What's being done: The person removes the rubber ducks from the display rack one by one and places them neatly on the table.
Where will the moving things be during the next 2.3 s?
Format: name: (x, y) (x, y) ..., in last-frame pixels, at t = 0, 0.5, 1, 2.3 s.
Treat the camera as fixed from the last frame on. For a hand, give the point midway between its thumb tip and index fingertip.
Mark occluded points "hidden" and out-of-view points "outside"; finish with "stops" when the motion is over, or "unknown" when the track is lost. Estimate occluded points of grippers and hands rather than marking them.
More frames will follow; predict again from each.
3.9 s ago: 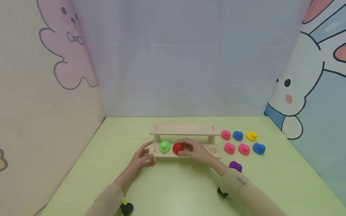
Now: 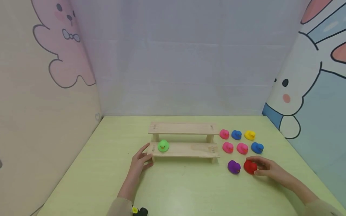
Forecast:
right hand: (249, 164) (250, 164) (251, 164) (235, 141)

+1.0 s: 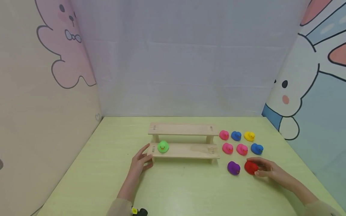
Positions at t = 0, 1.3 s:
right hand: (250, 165) (234, 142)

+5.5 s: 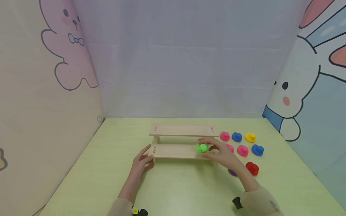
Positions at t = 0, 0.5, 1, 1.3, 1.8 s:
green rubber duck: (202, 148) (232, 150) (260, 153) (263, 157) (265, 164)
right hand: (199, 149) (229, 149) (257, 151) (261, 156) (264, 163)

